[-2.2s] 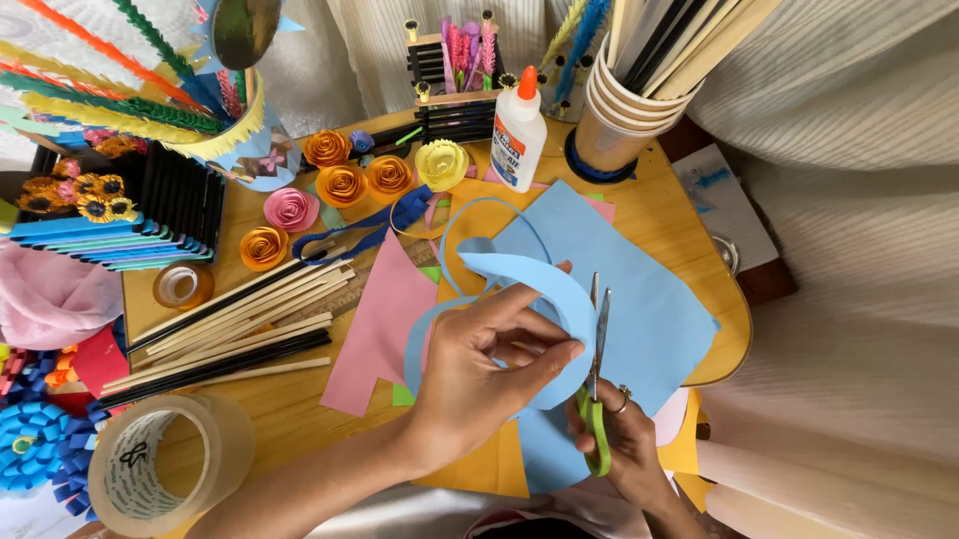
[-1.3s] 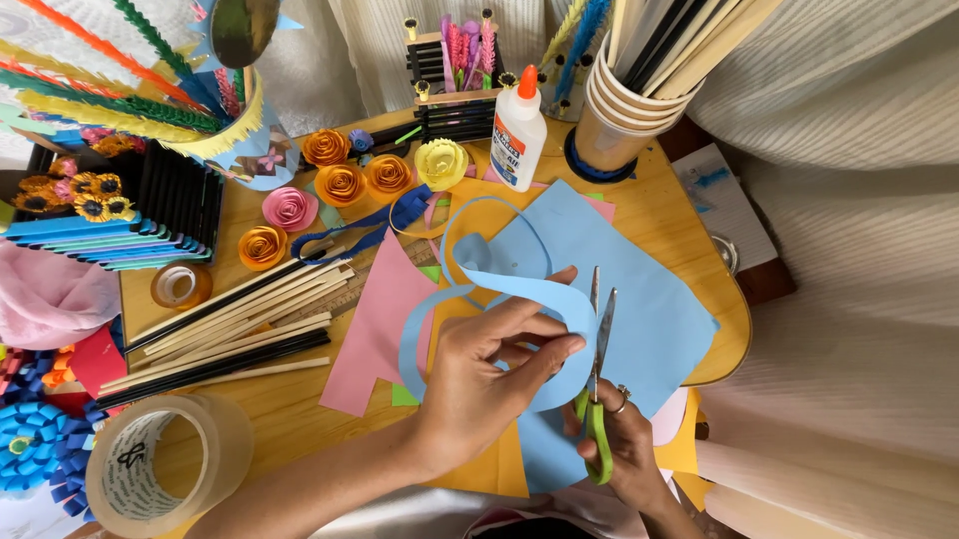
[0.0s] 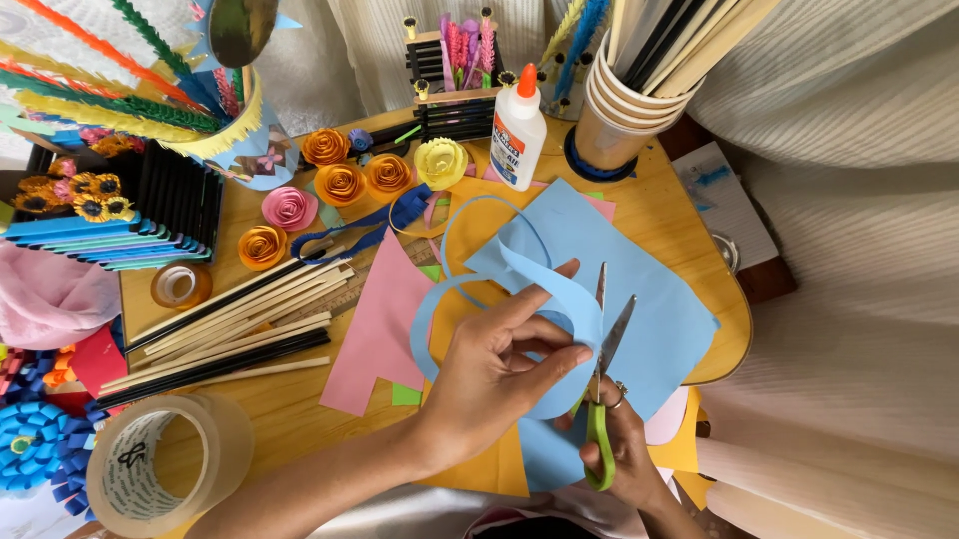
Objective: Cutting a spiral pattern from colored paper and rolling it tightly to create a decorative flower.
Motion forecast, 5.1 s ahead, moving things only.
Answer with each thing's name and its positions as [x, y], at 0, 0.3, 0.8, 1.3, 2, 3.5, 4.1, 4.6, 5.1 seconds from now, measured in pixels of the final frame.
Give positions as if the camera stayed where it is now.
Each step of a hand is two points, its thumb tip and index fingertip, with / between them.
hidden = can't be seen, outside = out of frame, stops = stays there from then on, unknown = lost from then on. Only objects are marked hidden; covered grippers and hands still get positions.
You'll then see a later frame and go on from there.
left hand: [587, 354]/[579, 265] [587, 353]/[577, 261] [585, 353]/[580, 260] [568, 331]/[562, 334] [563, 329]/[558, 338] [562, 319]/[567, 329] [565, 321]/[561, 337] [566, 324]/[563, 343] [579, 341]/[556, 374]
right hand: [591, 451]/[573, 395] [589, 446]/[577, 388] [585, 440]/[573, 382] [583, 452]/[570, 395] [579, 441]/[569, 379] [585, 442]/[571, 375] [584, 438]/[569, 389] [589, 434]/[574, 390] [606, 464]/[581, 400]

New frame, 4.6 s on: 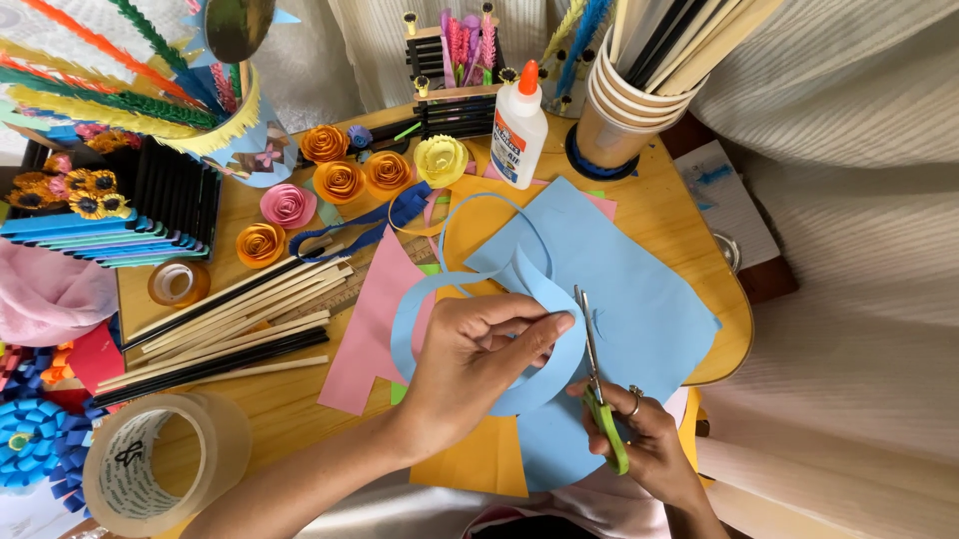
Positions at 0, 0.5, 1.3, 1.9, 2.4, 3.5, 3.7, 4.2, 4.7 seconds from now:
green-handled scissors: [595, 383] [598, 387] [597, 381] [678, 345] [673, 345] [632, 361] [640, 344] [691, 368] [709, 364]
light blue paper spiral: [524, 317] [528, 326] [529, 327] [521, 322] [525, 319] [517, 343] [513, 348] [509, 351] [521, 356]
left hand: [567, 324]/[564, 344] [580, 341]/[557, 374] [581, 341]/[568, 371] [594, 393]/[578, 401] [583, 351]/[574, 263] [570, 312]/[578, 321] [559, 301]/[503, 343] [521, 334]/[553, 280] [534, 332]/[506, 327]
right hand: [589, 433]/[574, 389] [606, 464]/[582, 400] [602, 455]/[584, 389] [602, 392]/[629, 358] [592, 384]/[619, 343] [558, 411]/[580, 384] [591, 392]/[603, 344] [672, 416]/[686, 365] [687, 420]/[708, 370]

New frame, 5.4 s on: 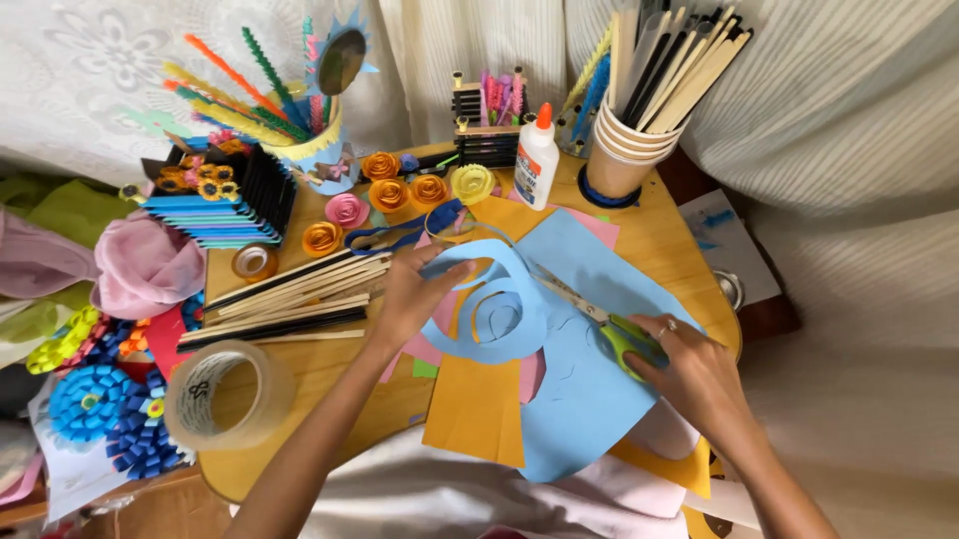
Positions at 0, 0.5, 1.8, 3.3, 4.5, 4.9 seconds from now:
green-handled scissors: [602, 317] [586, 303] stops
light blue paper spiral: [489, 305] [510, 324] [463, 236] [489, 240] [461, 229] [466, 228]
left hand: [477, 260]/[470, 257] [507, 261]/[508, 258] [446, 231]/[446, 197] [454, 254]/[460, 248] [388, 220]/[443, 228] [450, 240]/[448, 225]
right hand: [621, 355]/[635, 322] [613, 341]/[611, 324] [473, 227]/[478, 191] [501, 209]/[491, 200] [488, 231]/[503, 229] [492, 204]/[490, 206]

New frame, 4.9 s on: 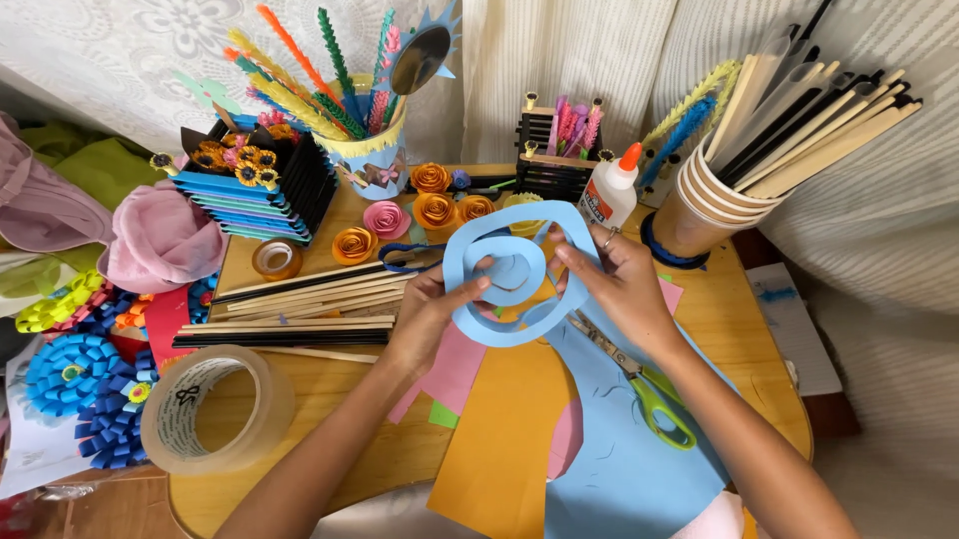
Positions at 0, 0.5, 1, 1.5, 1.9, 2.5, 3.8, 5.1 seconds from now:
light blue paper spiral: [515, 273] [503, 282] [514, 293] [513, 295] [524, 321] [520, 312] [496, 285] [477, 262]
left hand: [495, 284]/[493, 264] [494, 284]/[483, 272] [502, 298]/[505, 302] [502, 303]/[504, 251] [507, 310]/[491, 224] [495, 308]/[472, 232] [473, 270]/[456, 230] [447, 270]/[436, 244]
right hand: [551, 251]/[548, 252] [554, 249]/[559, 238] [575, 263]/[577, 227] [586, 245]/[571, 229] [555, 281]/[538, 247] [569, 266]/[575, 227] [579, 246]/[579, 255] [803, 194]/[783, 184]

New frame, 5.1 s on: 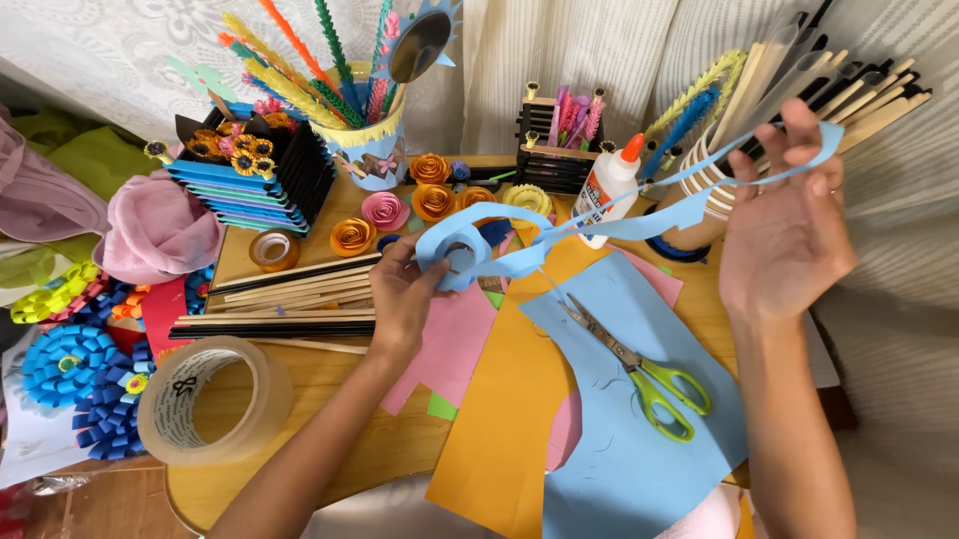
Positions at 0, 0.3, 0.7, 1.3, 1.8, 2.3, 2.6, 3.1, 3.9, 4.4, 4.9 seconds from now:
green-handled scissors: [629, 359] [629, 359] [629, 359] [629, 359] [629, 359] [629, 359] [629, 359] [632, 360] [632, 358] [631, 358] [669, 366]
light blue paper spiral: [479, 252] [531, 274] [552, 315] [585, 343] [556, 352] [552, 347] [561, 358] [563, 355] [559, 343] [557, 327] [558, 323]
left hand: [448, 261]/[437, 234] [462, 268]/[449, 233] [566, 331]/[570, 298] [533, 464]/[534, 469] [535, 501]/[548, 499] [507, 489]/[497, 508] [493, 475]/[474, 502] [516, 489]/[511, 504] [523, 456]/[520, 477] [538, 431]/[552, 430] [535, 436]/[555, 438]
right hand: [813, 182]/[792, 172] [757, 215]/[712, 238] [683, 270]/[640, 285] [816, 227]/[772, 253] [868, 202]/[789, 180] [850, 227]/[820, 233] [712, 347]/[712, 306] [653, 435]/[662, 404] [665, 439]/[681, 411] [678, 420]/[685, 395] [734, 409]/[726, 375]

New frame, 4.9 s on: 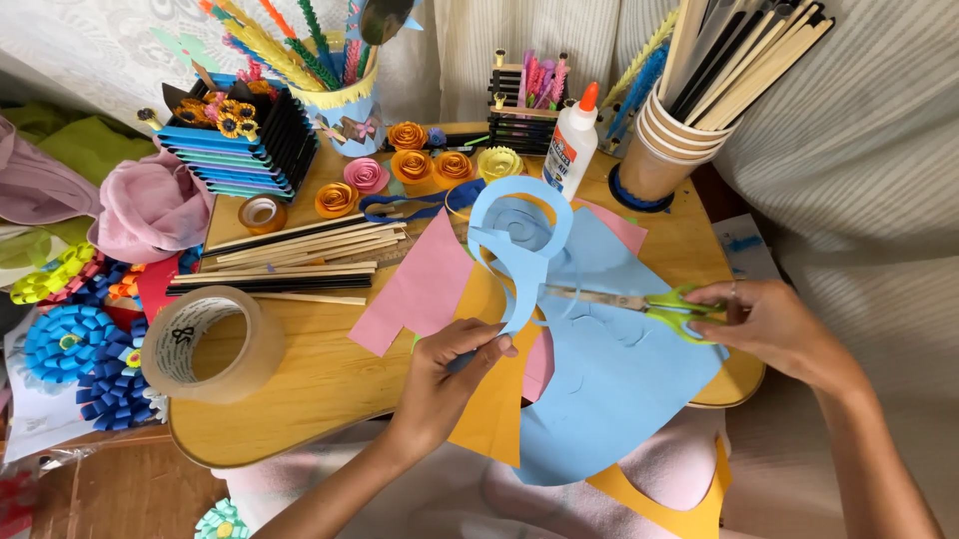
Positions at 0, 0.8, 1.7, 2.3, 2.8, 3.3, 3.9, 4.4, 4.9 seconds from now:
green-handled scissors: [637, 304] [785, 211] [753, 281] [669, 255] [666, 287] [669, 298] [603, 473] [565, 484] [560, 459]
light blue paper spiral: [518, 240] [532, 238] [525, 234] [538, 241] [504, 318] [456, 341] [447, 329] [450, 341] [462, 349]
left hand: [501, 340]/[519, 343] [558, 312]/[549, 329] [506, 228]/[476, 193] [515, 249]/[513, 241] [462, 309]/[475, 315] [451, 292]/[447, 296] [491, 406]/[482, 374] [486, 429]/[483, 408] [490, 427]/[495, 410]
right hand: [690, 328]/[683, 301] [803, 257]/[712, 258] [689, 347]/[693, 334] [584, 282]/[616, 261] [580, 332]/[598, 309] [695, 336]/[613, 356] [622, 526]/[598, 525] [589, 535]/[569, 525] [589, 523]/[565, 511]

